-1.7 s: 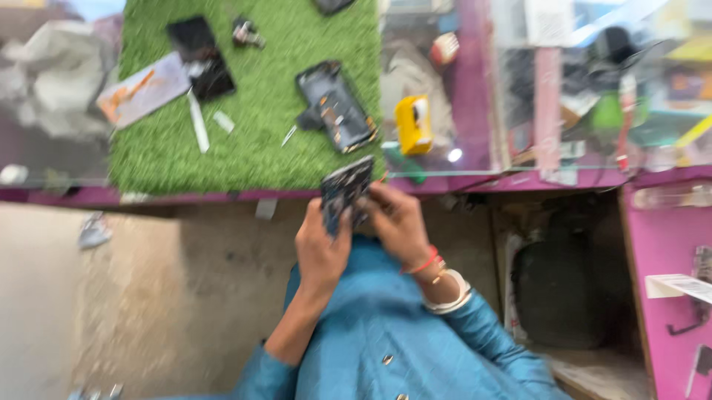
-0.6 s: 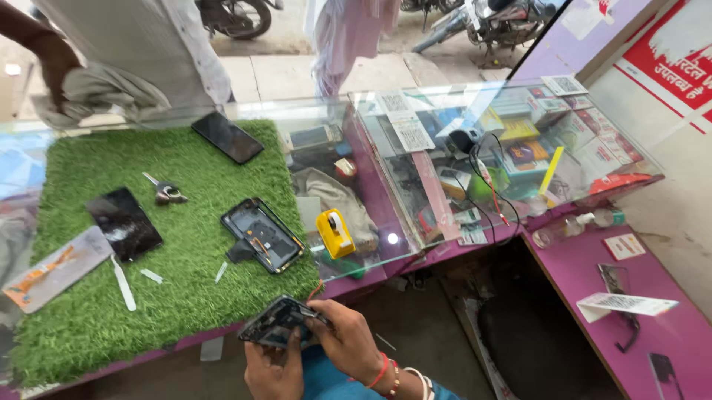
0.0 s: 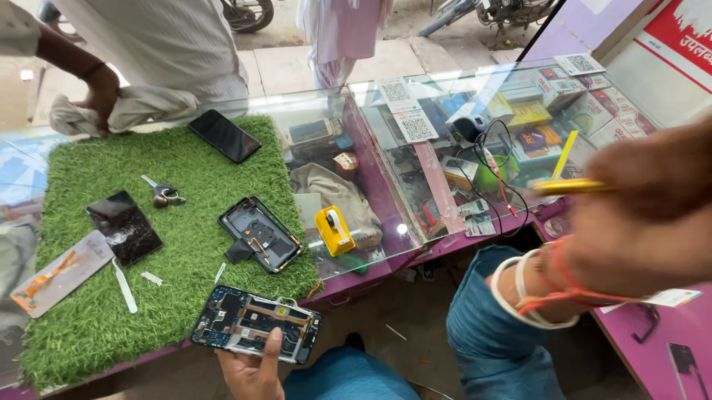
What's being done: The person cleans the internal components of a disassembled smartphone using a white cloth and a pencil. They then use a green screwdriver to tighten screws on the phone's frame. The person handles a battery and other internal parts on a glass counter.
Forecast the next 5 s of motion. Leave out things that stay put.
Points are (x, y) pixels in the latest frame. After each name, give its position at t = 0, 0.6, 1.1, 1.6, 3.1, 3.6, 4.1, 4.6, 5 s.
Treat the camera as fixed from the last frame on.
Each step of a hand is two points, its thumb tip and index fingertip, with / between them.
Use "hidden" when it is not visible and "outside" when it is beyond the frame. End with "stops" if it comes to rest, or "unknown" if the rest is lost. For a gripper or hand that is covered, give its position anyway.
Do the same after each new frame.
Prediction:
disassembled smartphone frame: (257, 324) (344, 331) outside outside outside outside outside outside outside
gold pencil-like screwdriver: (578, 186) hidden hidden hidden outside outside outside outside outside
left hand: (278, 333)/(236, 310) (251, 365)/(307, 310) outside outside outside outside outside outside outside
right hand: (554, 103)/(542, 89) (381, 313)/(384, 285) outside/(406, 392) outside outside outside outside outside outside

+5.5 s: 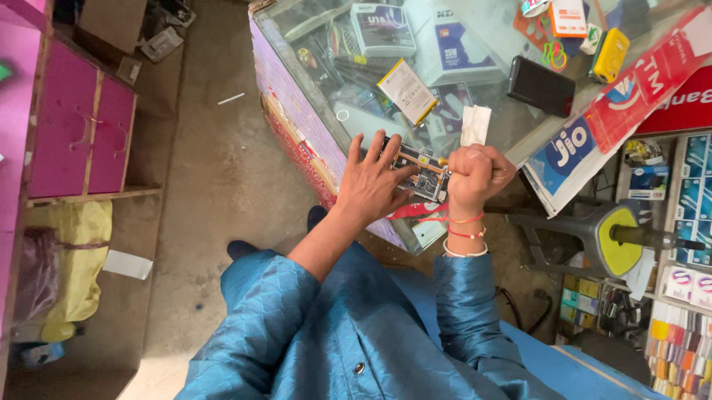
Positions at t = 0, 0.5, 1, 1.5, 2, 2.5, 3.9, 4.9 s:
disassembled smartphone frame: (412, 169) (408, 165) (427, 182) (321, 354) hidden hidden (323, 132) (286, 51)
gold pencil-like screwdriver: (445, 164) (427, 161) (473, 217) (465, 247) (425, 309) (398, 305) (379, 74) (380, 81)
white and yellow phone battery: (407, 91) (407, 91) (407, 91) hidden hidden hidden (358, 91) (373, 122)
left hand: (407, 195)/(415, 166) (407, 190)/(415, 163) (400, 207)/(392, 143) (337, 224)/(328, 135) (161, 221)/(212, 157) (112, 280)/(143, 174) (338, 97)/(307, 65) (358, 85)/(354, 69)
right hand: (462, 146)/(461, 164) (450, 144)/(453, 164) (471, 185)/(463, 175) (394, 238)/(388, 228) (295, 287)/(251, 308) (284, 299)/(234, 328) (355, 93)/(376, 77) (370, 99)/(379, 78)

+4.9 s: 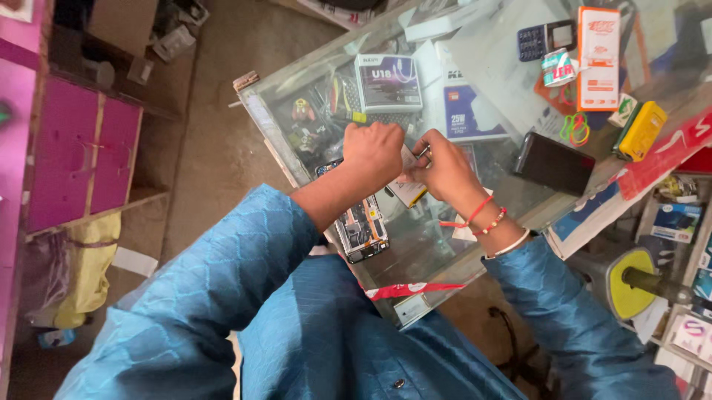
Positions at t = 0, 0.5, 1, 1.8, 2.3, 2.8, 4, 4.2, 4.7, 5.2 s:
gold pencil-like screwdriver: (423, 153) (473, 174) (460, 193) (429, 195) (414, 185) (413, 185) (408, 190) (428, 190) (487, 211) (448, 206)
white and yellow phone battery: (407, 183) (423, 157) (417, 168) (411, 187) (407, 183) (405, 180) (401, 181) (407, 188) (417, 204) (424, 202)
left hand: (397, 154)/(395, 135) (420, 177)/(397, 141) (400, 197)/(396, 167) (384, 192)/(390, 182) (383, 183)/(385, 183) (381, 179)/(382, 180) (392, 193)/(389, 168) (395, 209)/(391, 165) (426, 266)/(419, 225) (430, 266)/(422, 225)
right hand: (408, 172)/(422, 150) (541, 149)/(507, 162) (504, 165)/(491, 175) (444, 200)/(444, 192) (423, 192)/(424, 185) (419, 190)/(422, 185) (415, 197)/(418, 183) (429, 196)/(433, 188) (495, 213)/(514, 198) (493, 215)/(486, 223)

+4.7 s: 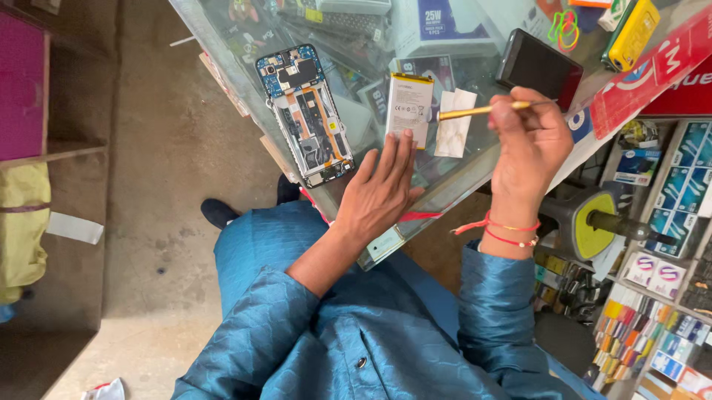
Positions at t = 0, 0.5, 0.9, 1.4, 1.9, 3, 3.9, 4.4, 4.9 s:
gold pencil-like screwdriver: (487, 109) (446, 105) (448, 95) (436, 105) hidden (440, 105) stops
white and yellow phone battery: (408, 111) (422, 106) (422, 100) stops
small white cloth: (454, 123) (454, 123) (454, 123) (454, 123) (460, 112) (421, 95) (418, 92) stops
left hand: (418, 188)/(408, 141) (423, 185)/(412, 139) (420, 182)/(407, 138) (418, 175)/(405, 139) (424, 176)/(411, 133) (429, 180)/(418, 133) (425, 173)/(411, 131) stops
right hand: (497, 109)/(518, 88) (501, 102)/(488, 122) (496, 59)/(474, 97) (498, 79)/(488, 112) (474, 114)/(488, 115) (492, 79)/(485, 111) (474, 80)/(481, 110) (469, 77)/(480, 106) (475, 78)/(479, 108)

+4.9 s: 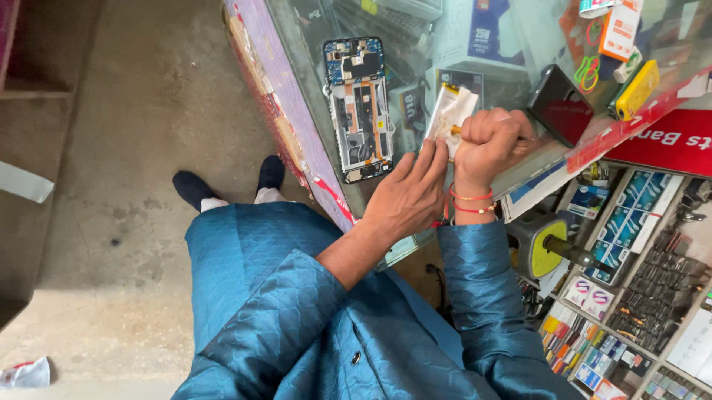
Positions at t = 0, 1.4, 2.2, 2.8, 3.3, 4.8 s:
gold pencil-like screwdriver: (462, 130) hidden (520, 175) (520, 221) (528, 210) hidden
white and yellow phone battery: (444, 118) (448, 126) (449, 116) (435, 112) (436, 106) (467, 116)
small white cloth: (455, 116) (468, 110) (492, 166) (508, 201) (548, 189) hidden
left hand: (439, 192)/(436, 152) (533, 156)/(529, 125) (449, 170)/(454, 139) (459, 182)/(454, 129) (455, 177)/(456, 126) (543, 178)/(543, 104)
right hand: (504, 113)/(501, 142) (514, 138)/(499, 133) (566, 157)/(536, 161) (560, 185)/(538, 189) (543, 183)/(539, 181) (485, 120)/(478, 138)

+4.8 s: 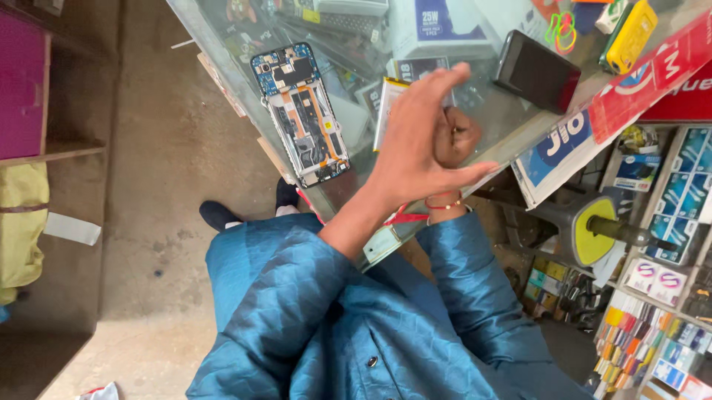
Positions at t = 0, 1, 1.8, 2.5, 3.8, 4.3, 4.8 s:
gold pencil-like screwdriver: hidden (466, 130) (472, 149) (467, 149) (435, 102) (501, 109) (504, 101)
white and yellow phone battery: (390, 113) (390, 113) (401, 115) (409, 117) (408, 102) (416, 89) (424, 67)
small white cloth: hidden hidden (447, 142) (414, 122) (412, 102) (482, 90) (483, 86)
left hand: (474, 161)/(452, 91) (478, 138)/(472, 101) (427, 184)/(408, 122) (424, 180)/(403, 131) (413, 165)/(402, 128) (429, 121)/(397, 72) (427, 93)/(412, 68)
right hand: (434, 113)/(434, 131) (423, 127)/(427, 135) (449, 138)/(455, 133) (485, 112)/(486, 124) (490, 84)/(480, 106) (482, 101)/(491, 96) (486, 92)/(496, 86)

